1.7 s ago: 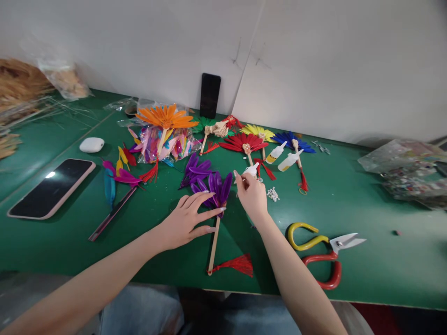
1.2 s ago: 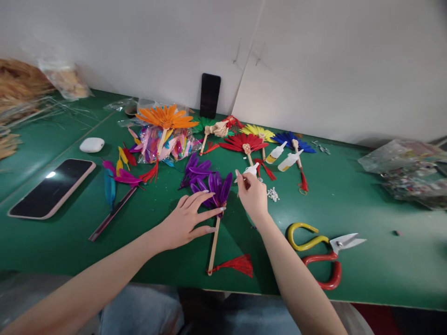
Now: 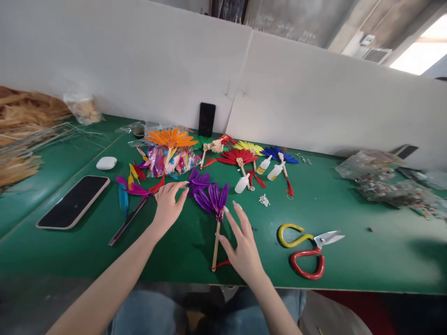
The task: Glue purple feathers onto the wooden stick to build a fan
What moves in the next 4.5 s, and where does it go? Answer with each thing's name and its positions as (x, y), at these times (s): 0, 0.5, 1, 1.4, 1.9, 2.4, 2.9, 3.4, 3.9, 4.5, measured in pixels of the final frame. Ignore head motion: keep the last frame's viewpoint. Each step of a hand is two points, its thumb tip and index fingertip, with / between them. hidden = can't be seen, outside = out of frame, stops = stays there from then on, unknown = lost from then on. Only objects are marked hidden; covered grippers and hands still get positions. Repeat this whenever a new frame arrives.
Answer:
left hand: (187, 190)/(188, 184) (191, 194)/(192, 189) (203, 210)/(207, 207) (206, 216)/(212, 212) (206, 216)/(212, 212) (215, 225)/(211, 226) stops
right hand: (222, 233)/(226, 209) (222, 240)/(221, 226) (218, 242)/(220, 225) (218, 243)/(220, 222) (219, 242)/(220, 225) (231, 220)/(226, 202) (228, 220)/(221, 204) (228, 226)/(219, 210) unknown

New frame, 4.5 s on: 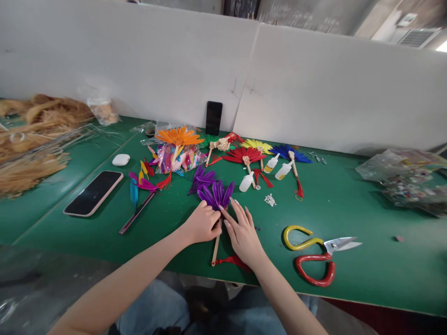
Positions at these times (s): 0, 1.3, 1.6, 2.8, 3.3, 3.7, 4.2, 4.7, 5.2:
left hand: (219, 222)/(215, 224) (221, 222)/(214, 224) (221, 216)/(210, 221) (199, 193)/(201, 196) (203, 176)/(194, 179) (197, 171)/(193, 179) (190, 166)/(186, 175) (195, 168)/(192, 178) (222, 185)/(217, 193)

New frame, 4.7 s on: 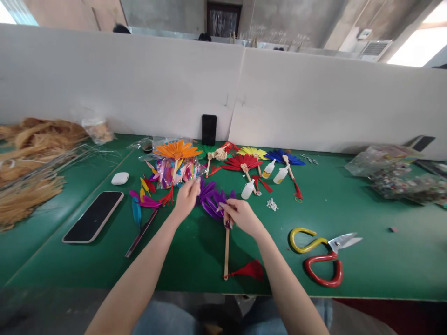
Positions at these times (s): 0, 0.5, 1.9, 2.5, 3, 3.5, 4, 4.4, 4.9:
left hand: (199, 181)/(196, 191) (227, 195)/(222, 203) (220, 192)/(208, 198) (225, 197)/(213, 204) (226, 198)/(217, 200) (225, 196)/(219, 197) (225, 197)/(219, 198) (223, 194)/(219, 193) (224, 193)/(221, 194)
right hand: (221, 202)/(226, 214) (227, 206)/(228, 214) (241, 214)/(241, 209) (222, 238)/(229, 203) (223, 238)/(231, 203) (222, 238)/(230, 205) (222, 238)/(229, 204) (222, 238)/(229, 204) (223, 235)/(228, 211)

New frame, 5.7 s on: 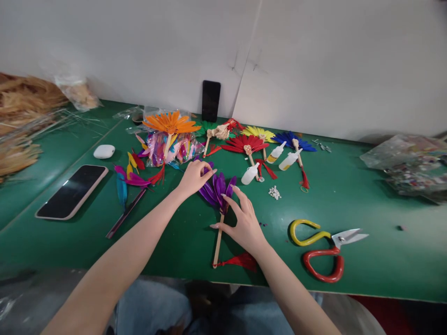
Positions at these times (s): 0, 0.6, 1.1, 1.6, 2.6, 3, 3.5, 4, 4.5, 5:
left hand: (216, 172)/(211, 174) (225, 181)/(219, 180) (213, 169)/(206, 171) (221, 174)/(213, 177) (215, 173)/(207, 175) (221, 177)/(214, 179) (225, 181)/(220, 181) (227, 184)/(224, 182) (226, 183)/(224, 181) (220, 173)/(222, 170)
right hand: (215, 224)/(223, 196) (214, 224)/(225, 191) (215, 223)/(225, 191) (215, 224)/(222, 193) (214, 224)/(228, 195) (214, 224)/(227, 194) (214, 224)/(227, 195) (215, 225)/(226, 207) stops

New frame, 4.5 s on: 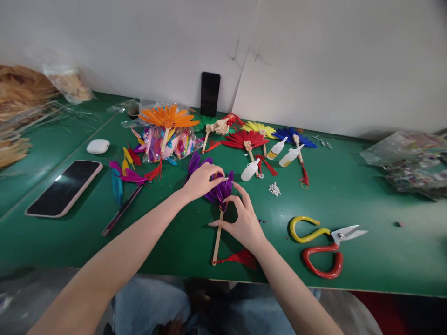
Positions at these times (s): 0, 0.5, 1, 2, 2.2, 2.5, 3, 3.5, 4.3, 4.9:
left hand: (225, 179)/(223, 177) (219, 169)/(221, 167) (216, 167)/(219, 163) (215, 170)/(218, 166) (215, 170)/(217, 166) (214, 170)/(216, 167) (210, 171)/(215, 169) (212, 168)/(215, 167) (216, 170)/(216, 170) (212, 165)/(213, 164)

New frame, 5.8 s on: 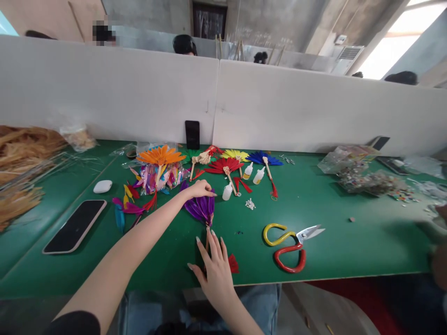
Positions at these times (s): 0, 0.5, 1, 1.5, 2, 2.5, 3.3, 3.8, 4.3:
single purple feather: (212, 205) (212, 207) (211, 205) (210, 205) (210, 205) (210, 206) (211, 198) (212, 197) (211, 189)
left hand: (218, 197)/(205, 196) (219, 199)/(208, 197) (218, 199)/(207, 195) (218, 200)/(207, 195) (216, 199)/(207, 196) (216, 200)/(207, 197) (217, 189)/(210, 190) (218, 190)/(211, 189) (214, 178)/(205, 180)
right hand: (195, 264)/(197, 239) (197, 262)/(198, 237) (202, 249)/(209, 227) (203, 247)/(208, 227) (203, 248)/(208, 228) (203, 248)/(209, 231) (203, 248)/(208, 230) (202, 248)/(209, 230) (202, 251)/(214, 229)

